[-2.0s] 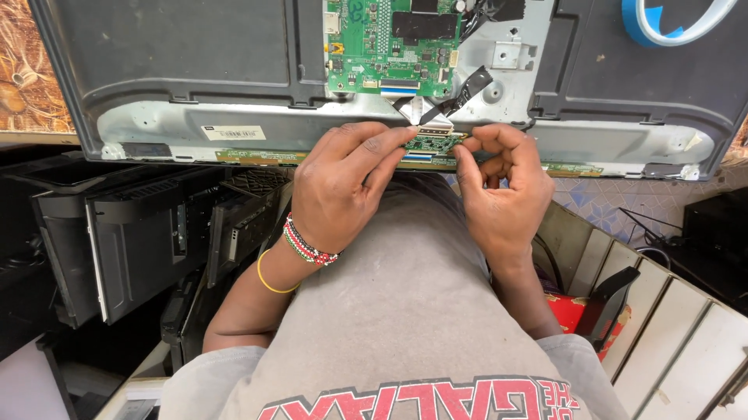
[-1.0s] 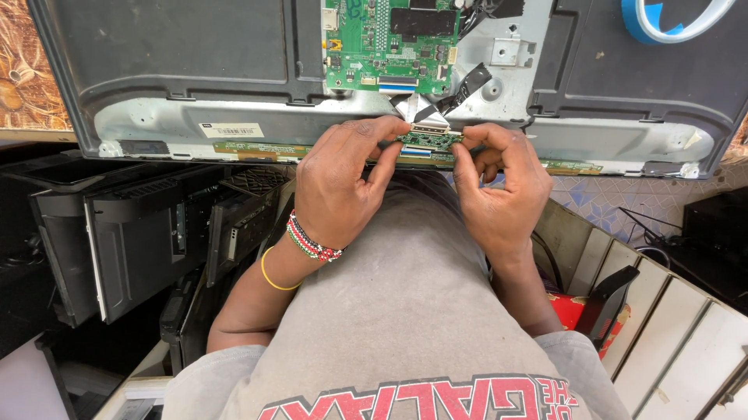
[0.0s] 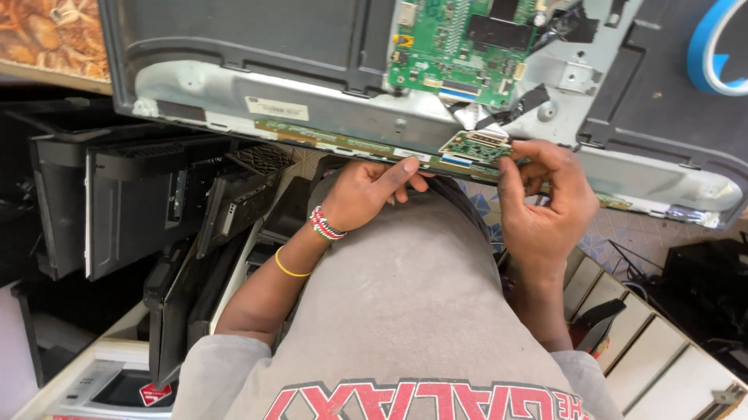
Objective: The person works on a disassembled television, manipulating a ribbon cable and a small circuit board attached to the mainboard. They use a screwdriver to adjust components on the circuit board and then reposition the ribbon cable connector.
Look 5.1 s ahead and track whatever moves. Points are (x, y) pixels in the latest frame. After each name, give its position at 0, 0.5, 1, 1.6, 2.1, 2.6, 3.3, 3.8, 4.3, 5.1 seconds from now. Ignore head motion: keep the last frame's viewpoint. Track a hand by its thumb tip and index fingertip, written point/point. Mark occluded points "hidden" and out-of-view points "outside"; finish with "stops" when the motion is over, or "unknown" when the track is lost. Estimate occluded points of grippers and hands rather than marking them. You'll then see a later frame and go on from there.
right hand: (507, 154)/(519, 143) (504, 152)/(503, 146) (506, 154)/(500, 132) (508, 155)/(493, 127) (506, 155)/(496, 126) (509, 157)/(486, 129) (507, 158)/(486, 127) (505, 158)/(493, 126) (501, 163)/(509, 132) (496, 156)/(514, 125)

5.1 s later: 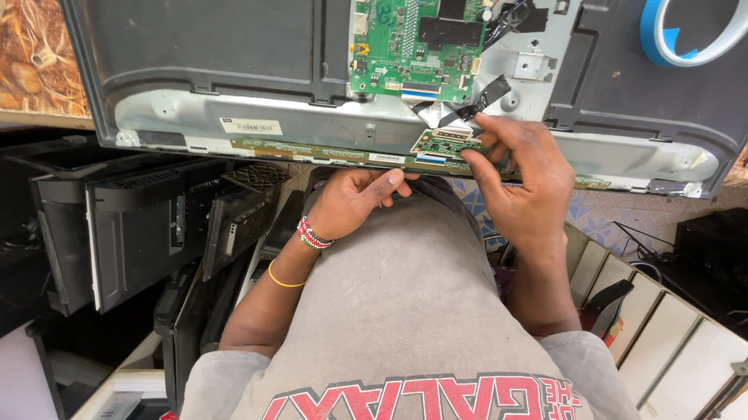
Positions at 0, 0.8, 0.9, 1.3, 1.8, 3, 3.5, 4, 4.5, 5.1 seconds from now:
left hand: (399, 174)/(410, 187) (426, 138)/(410, 120) (427, 136)/(414, 116) (449, 136)/(431, 119) (459, 141)/(464, 106) (453, 126)/(462, 91) (411, 205)/(415, 196) (403, 186)/(414, 176) (404, 179)/(419, 178) (419, 170)/(430, 175)
right hand: (466, 146)/(479, 114) (501, 149)/(501, 131) (502, 149)/(500, 132) (501, 149)/(499, 132) (497, 153)/(498, 134) (658, 183)/(667, 174) (662, 173)/(668, 162) (465, 157)/(492, 125) (456, 144)/(469, 133) (461, 137)/(469, 127)

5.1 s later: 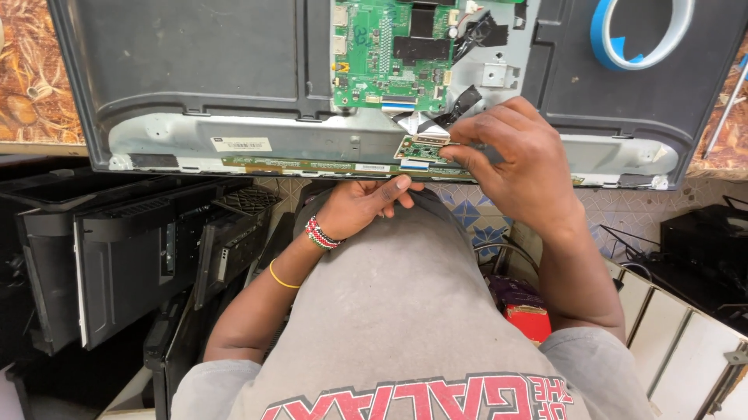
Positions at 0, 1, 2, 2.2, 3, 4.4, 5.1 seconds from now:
left hand: (406, 181)/(418, 185) (418, 182)/(421, 198) (442, 173)/(440, 206) (438, 175)/(433, 204) (440, 171)/(436, 198) (463, 167)/(450, 202) (469, 167)/(452, 205)
right hand: (442, 146)/(449, 136) (454, 141)/(460, 130) (467, 132)/(469, 119) (468, 133)/(472, 119) (463, 137)/(467, 125) (584, 168)/(589, 165) (584, 167)/(587, 165)

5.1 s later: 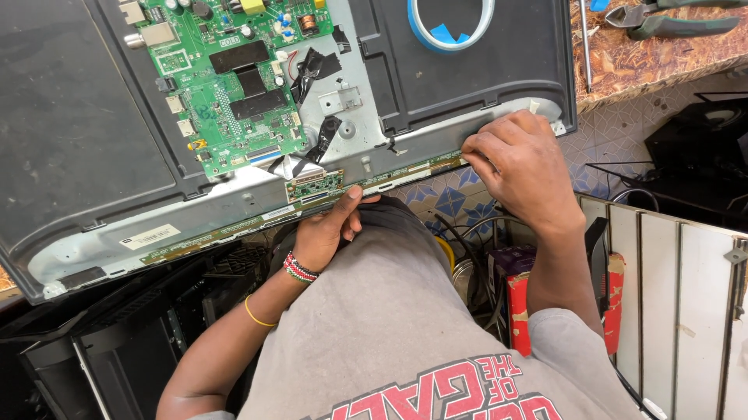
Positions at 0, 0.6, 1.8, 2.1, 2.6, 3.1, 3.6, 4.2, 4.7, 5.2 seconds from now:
white ribbon cable with black tape: (291, 166) (291, 166) (291, 166) (291, 166) (291, 166) (291, 166) (291, 166) (283, 171) (279, 172) (276, 173)
left hand: (365, 186)/(368, 223) (365, 187)/(368, 223) (359, 191)/(368, 210) (358, 191)/(366, 211) (357, 193)/(362, 220) (352, 193)/(364, 210) (356, 193)/(363, 221) (352, 194)/(360, 223) (352, 196)/(358, 222) (351, 200)/(357, 228)
right hand: (464, 151)/(465, 148) (465, 152)/(467, 149) (461, 158)/(461, 152) (385, 192)/(381, 185) (337, 207)/(331, 197) (331, 208)/(323, 183) (321, 198)/(314, 173) (305, 197)/(290, 185) (301, 191)/(281, 186) (302, 190)/(272, 191)

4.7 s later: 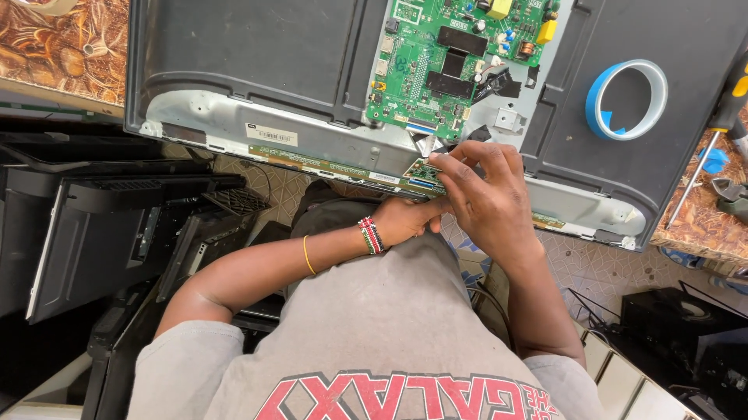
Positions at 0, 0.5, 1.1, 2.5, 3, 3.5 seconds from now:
left hand: (454, 200)/(441, 224) (448, 203)/(438, 229) (457, 199)/(445, 225) (454, 200)/(445, 223) (454, 200)/(450, 216) (454, 196)/(456, 219)
right hand: (444, 171)/(434, 157) (445, 171)/(425, 157) (452, 177)/(460, 153) (449, 180)/(455, 153) (458, 177)/(460, 163) (460, 175)/(461, 162)

